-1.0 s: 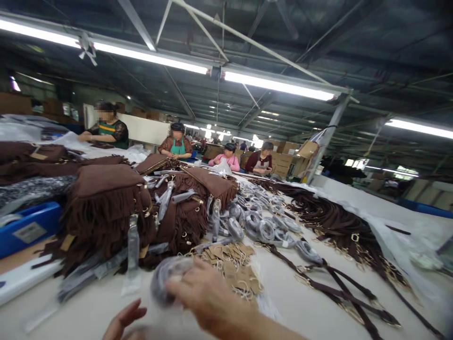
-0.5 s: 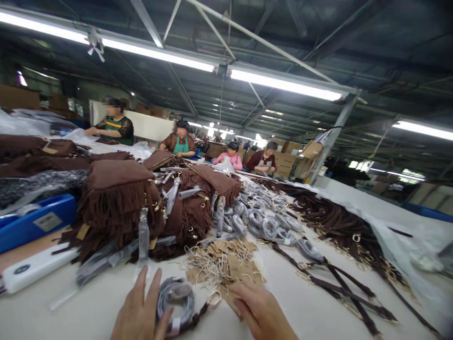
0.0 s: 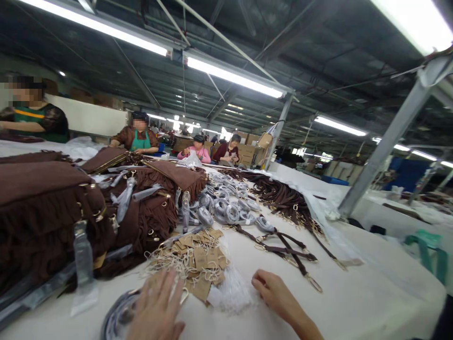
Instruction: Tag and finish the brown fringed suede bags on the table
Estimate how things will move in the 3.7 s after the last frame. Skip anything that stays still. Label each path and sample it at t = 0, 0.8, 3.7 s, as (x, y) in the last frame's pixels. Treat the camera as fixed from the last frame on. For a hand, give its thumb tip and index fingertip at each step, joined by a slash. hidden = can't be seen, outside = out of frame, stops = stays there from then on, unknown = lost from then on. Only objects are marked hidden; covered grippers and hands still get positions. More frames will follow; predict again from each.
coiled strap in plastic wrap: (123, 318) (123, 318) (106, 326)
left hand: (184, 313)/(197, 279) (255, 304)/(255, 282) (150, 303)/(153, 323)
right hand: (256, 281)/(256, 288) (272, 278)/(278, 290) (180, 321)/(176, 325)

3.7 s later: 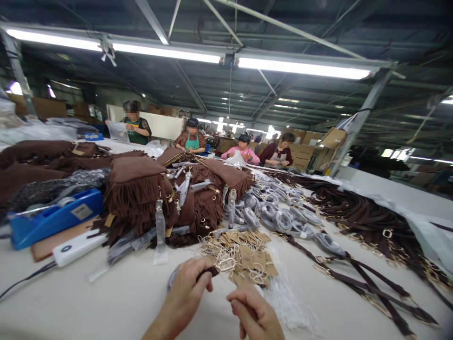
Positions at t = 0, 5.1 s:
left hand: (208, 274)/(210, 291) (127, 256)/(137, 259)
right hand: (233, 301)/(227, 304) (247, 207)/(237, 200)

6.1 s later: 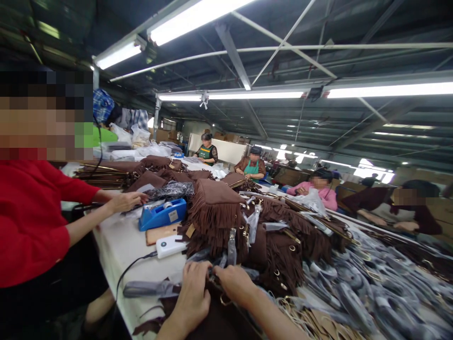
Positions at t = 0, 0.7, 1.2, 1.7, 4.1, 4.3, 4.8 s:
coiled strap in plastic wrap: hidden (317, 324) (343, 336) outside outside stops
brown fringed suede bag: (216, 317) outside outside outside outside outside outside
left hand: (201, 294)/(213, 272) (205, 283)/(215, 285) (246, 318)/(245, 332) outside outside outside outside/(266, 315)
right hand: (223, 279)/(217, 275) (336, 324)/(322, 325) (346, 280)/(329, 269) outside outside outside (289, 299)/(280, 296)

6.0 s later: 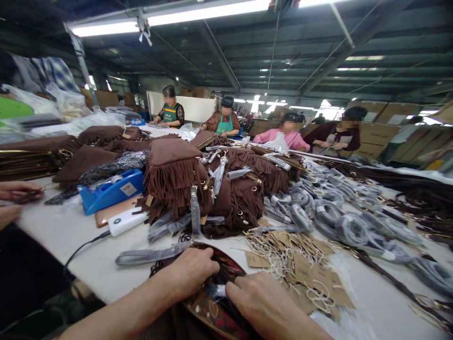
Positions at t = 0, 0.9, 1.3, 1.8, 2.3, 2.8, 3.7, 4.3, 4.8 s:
brown fringed suede bag: (209, 304) (206, 312) (203, 315) (204, 317) (206, 318) (206, 316) (210, 299) (201, 290) (196, 293)
left hand: (207, 273)/(211, 280) (198, 265)/(206, 272) (196, 265)/(202, 273) (196, 261)/(203, 269) (198, 263)/(202, 273) (197, 263)/(205, 267) (210, 246)/(207, 249) (215, 259)/(213, 262) (214, 265)/(217, 261)
right hand: (236, 296)/(236, 302) (219, 270)/(215, 274) (219, 259)/(218, 263) (215, 260)/(215, 263) (214, 260)/(215, 263) (215, 260)/(214, 264) (215, 243)/(215, 237) (216, 224)/(212, 229) (207, 250)/(208, 255)

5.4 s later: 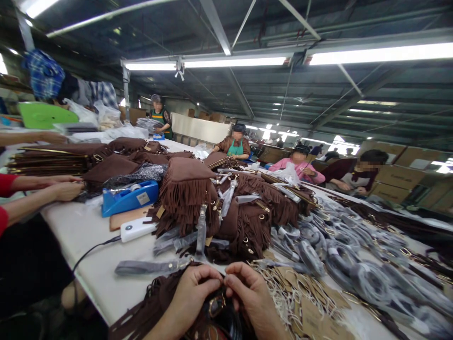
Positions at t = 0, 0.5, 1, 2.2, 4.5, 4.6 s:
brown fringed suede bag: (205, 319) (202, 326) (202, 326) outside (212, 310) hidden
left hand: (220, 282)/(223, 287) (219, 287)/(219, 296) (217, 286)/(217, 296) (221, 286)/(238, 292) outside unknown
right hand: (225, 275)/(225, 277) (222, 281)/(223, 287) (221, 282)/(221, 290) (247, 294)/(241, 301) (311, 335)/(303, 313) (317, 324)/(310, 318)

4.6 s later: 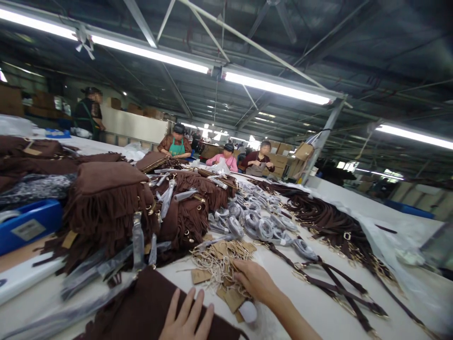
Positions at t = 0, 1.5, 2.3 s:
brown paper hang tag with string: hidden (162, 312) (167, 295)
right hand: (238, 274)/(234, 272) (164, 291)/(163, 273) (147, 264)/(148, 275)

